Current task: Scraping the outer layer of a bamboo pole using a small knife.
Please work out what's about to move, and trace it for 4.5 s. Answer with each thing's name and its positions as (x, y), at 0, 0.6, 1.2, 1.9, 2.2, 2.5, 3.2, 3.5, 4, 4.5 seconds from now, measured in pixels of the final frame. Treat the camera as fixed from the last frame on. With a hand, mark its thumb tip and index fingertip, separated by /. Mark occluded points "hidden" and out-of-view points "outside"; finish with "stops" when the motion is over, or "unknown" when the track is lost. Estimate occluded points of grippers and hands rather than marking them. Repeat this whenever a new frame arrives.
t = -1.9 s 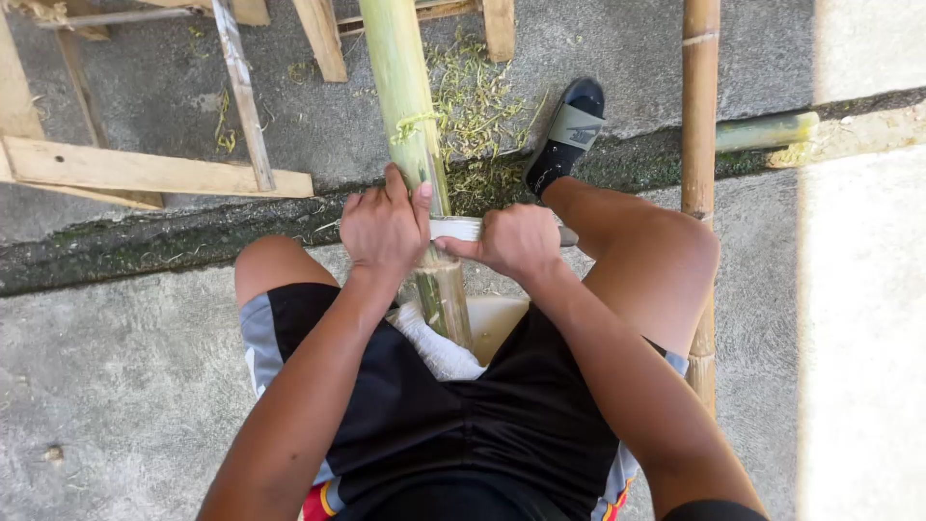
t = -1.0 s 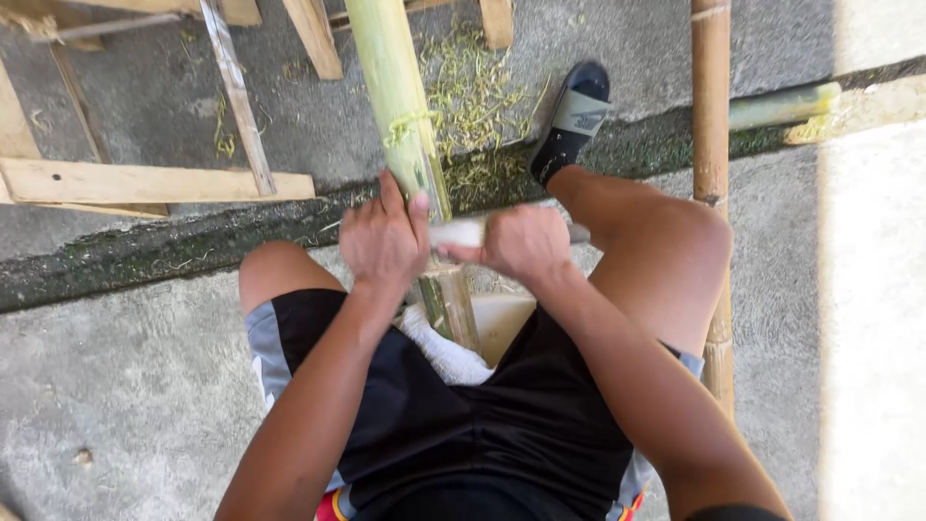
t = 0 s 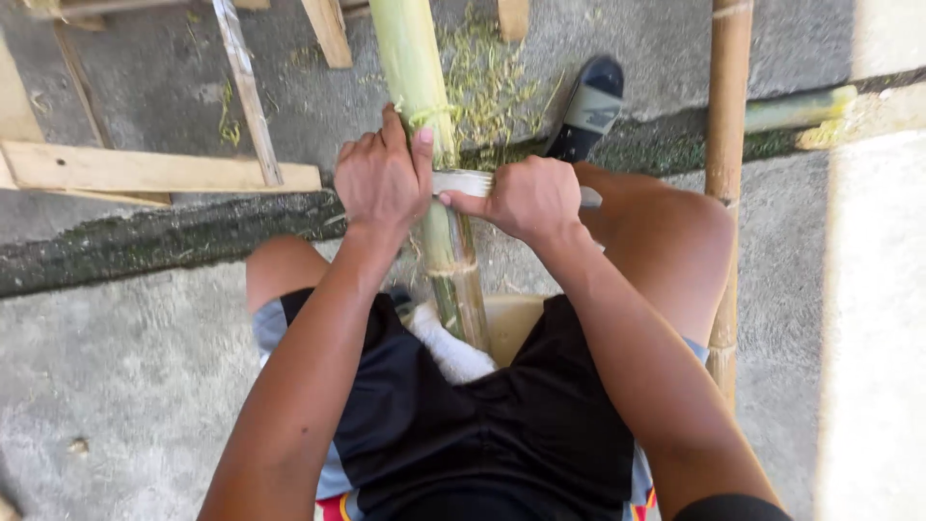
small steel knife: (466, 184) (470, 173) (574, 141) (481, 264) (473, 243) (471, 212) (482, 268) (481, 281) (480, 276) (477, 257)
green bamboo pole: (418, 101) (419, 76) (525, 43) (428, 115) (423, 111) (431, 108) (421, 120) (416, 129) stops
left hand: (422, 125)/(386, 104) (434, 114)/(388, 89) (448, 81)/(424, 32) (431, 232)/(424, 247) (419, 205)/(424, 207) (420, 175)/(429, 194) (443, 240)/(422, 236) (443, 252)/(409, 237) (438, 237)/(420, 251) (430, 215)/(417, 237)
right hand: (445, 207)/(515, 204) (448, 192)/(514, 194) (596, 145)/(636, 133) (469, 285)/(535, 266) (463, 262)/(528, 246) (448, 243)/(492, 198) (472, 284)/(532, 272) (466, 299)/(522, 274) (465, 294)/(527, 282) (464, 276)/(524, 265)

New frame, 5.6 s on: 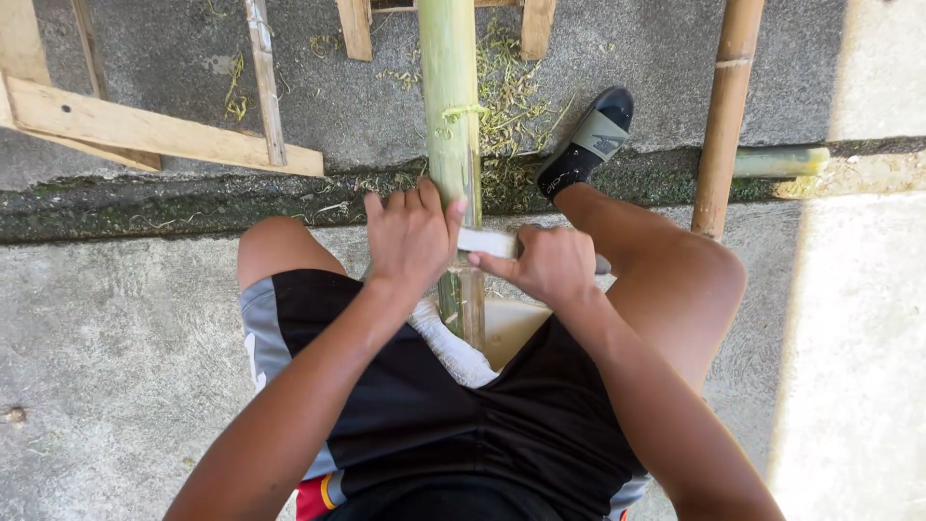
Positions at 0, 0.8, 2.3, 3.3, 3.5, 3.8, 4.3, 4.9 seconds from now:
small steel knife: (489, 243) (488, 278) (478, 258) (479, 265) (476, 233) (483, 251) (480, 228) (480, 192)
left hand: (459, 201)/(423, 185) (461, 228)/(420, 204) (453, 211)/(415, 197) (454, 217)/(416, 185) (453, 185)/(412, 153) (456, 203)/(417, 169) (447, 176)/(410, 151) (448, 135)/(407, 114)
right hand: (470, 263)/(529, 259) (470, 298)/(523, 295) (460, 276)/(512, 270) (463, 280)/(512, 279) (458, 249)/(507, 249) (469, 267)/(518, 268) (462, 244)/(515, 248) (459, 203)/(518, 215)

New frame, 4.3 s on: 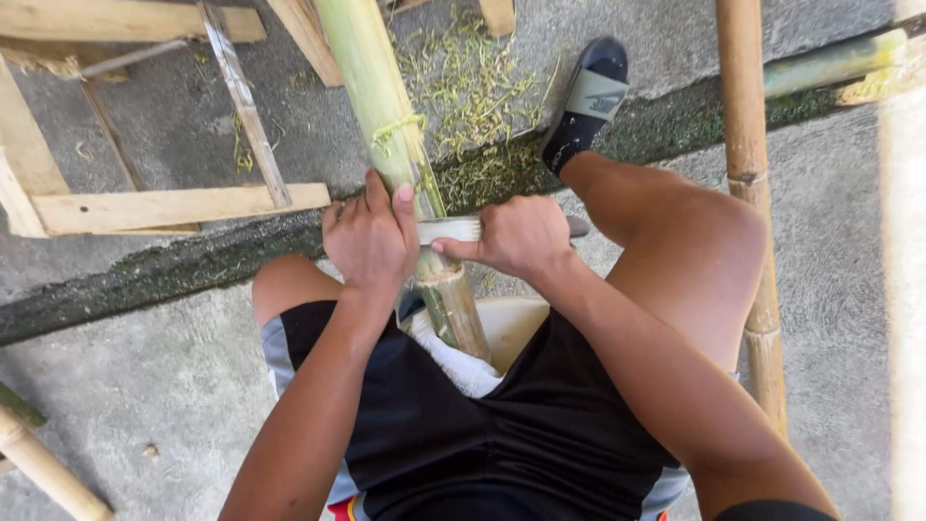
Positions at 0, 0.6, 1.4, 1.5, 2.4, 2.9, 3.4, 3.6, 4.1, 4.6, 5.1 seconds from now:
small steel knife: (454, 230) (449, 193) (449, 215) (452, 225) (474, 263) (475, 285) (455, 252) (449, 234) (466, 286) (463, 283) (462, 278)
left hand: (404, 187)/(367, 168) (396, 145)/(358, 131) (404, 167)/(352, 139) (412, 188)/(358, 158) (435, 229)/(377, 200) (440, 255)/(388, 226) (413, 208)/(376, 199) (406, 203)/(364, 180) (423, 253)/(382, 223) (420, 252)/(383, 225) (416, 248)/(383, 225)
right hand: (436, 252)/(502, 241) (426, 210)/(500, 205) (429, 236)/(492, 227) (437, 249)/(495, 232) (461, 293)/(517, 270) (462, 309)/(516, 287) (442, 275)/(495, 256) (431, 259)/(491, 246) (455, 309)/(514, 288) (448, 306)/(508, 287) (446, 301)/(506, 283)

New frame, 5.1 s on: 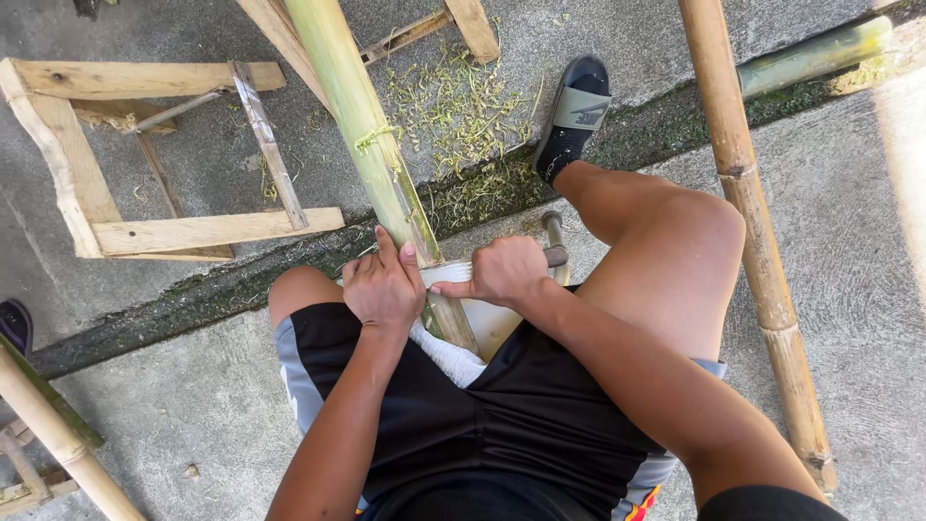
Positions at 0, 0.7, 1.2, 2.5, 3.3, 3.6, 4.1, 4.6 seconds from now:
small steel knife: (451, 274) (443, 261) (452, 275) (442, 208) (459, 277) (459, 275) (457, 269) (449, 247)
green bamboo pole: (370, 142) (363, 132) (374, 139) (373, 118) (371, 127) (372, 122) stops
left hand: (407, 246)/(379, 229) (393, 227)/(371, 216) (409, 248)/(383, 235) (398, 184)/(359, 157) (433, 241)/(382, 231) (436, 237)/(387, 228) (431, 234)/(390, 238) (423, 219)/(387, 223)
right hand: (436, 294)/(497, 279) (428, 284)/(491, 272) (437, 297)/(504, 287) (425, 232)/(495, 225) (458, 275)/(508, 279) (462, 271)/(509, 283) (458, 263)/(506, 276) (449, 248)/(496, 265)

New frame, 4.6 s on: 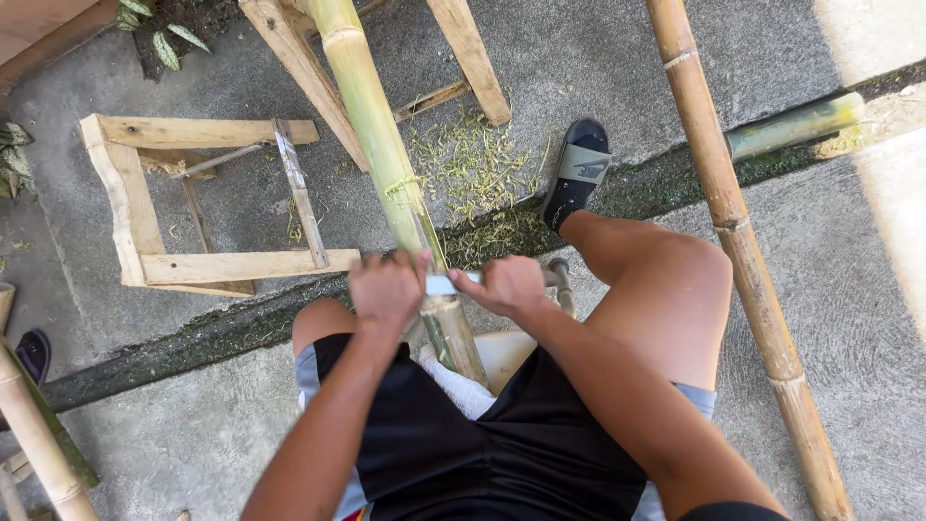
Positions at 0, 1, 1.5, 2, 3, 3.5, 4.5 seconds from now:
small steel knife: (451, 284) (468, 319) (466, 316) (460, 309) (460, 315) (449, 279) (450, 292)
green bamboo pole: (394, 171) (393, 188) stops
left hand: (430, 256)/(395, 261) (418, 289)/(419, 278) (409, 284)/(418, 284) (400, 281)/(414, 283) (412, 293)/(414, 274) (405, 253)/(422, 272) (393, 263)/(407, 268)
right hand: (452, 285)/(494, 303) (456, 336)/(505, 328) (452, 334)/(501, 325) (447, 326)/(498, 312) (450, 333)/(501, 319) (433, 293)/(480, 285) (442, 308)/(491, 300)

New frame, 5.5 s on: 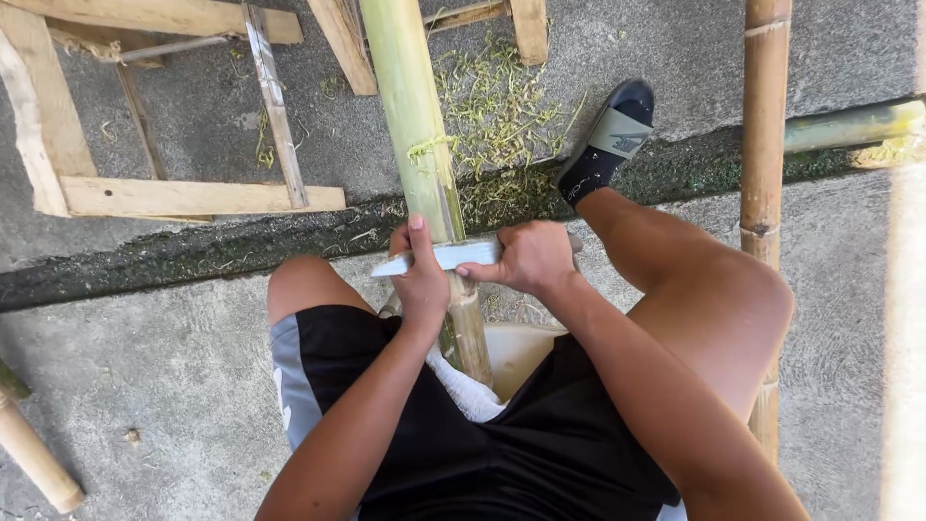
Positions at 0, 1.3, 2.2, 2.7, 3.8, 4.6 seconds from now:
small steel knife: (472, 255) (468, 213) (476, 181) (476, 184) (482, 218) (561, 161)
left hand: (416, 227)/(430, 233) (414, 164)/(433, 190) (425, 121)/(437, 160) (431, 130)/(436, 161) (437, 167)/(439, 185) (495, 178)/(427, 132)
right hand: (461, 281)/(516, 262) (457, 230)/(518, 226) (461, 199)/(518, 210) (459, 205)/(515, 212) (469, 237)/(522, 236) (549, 150)/(553, 205)

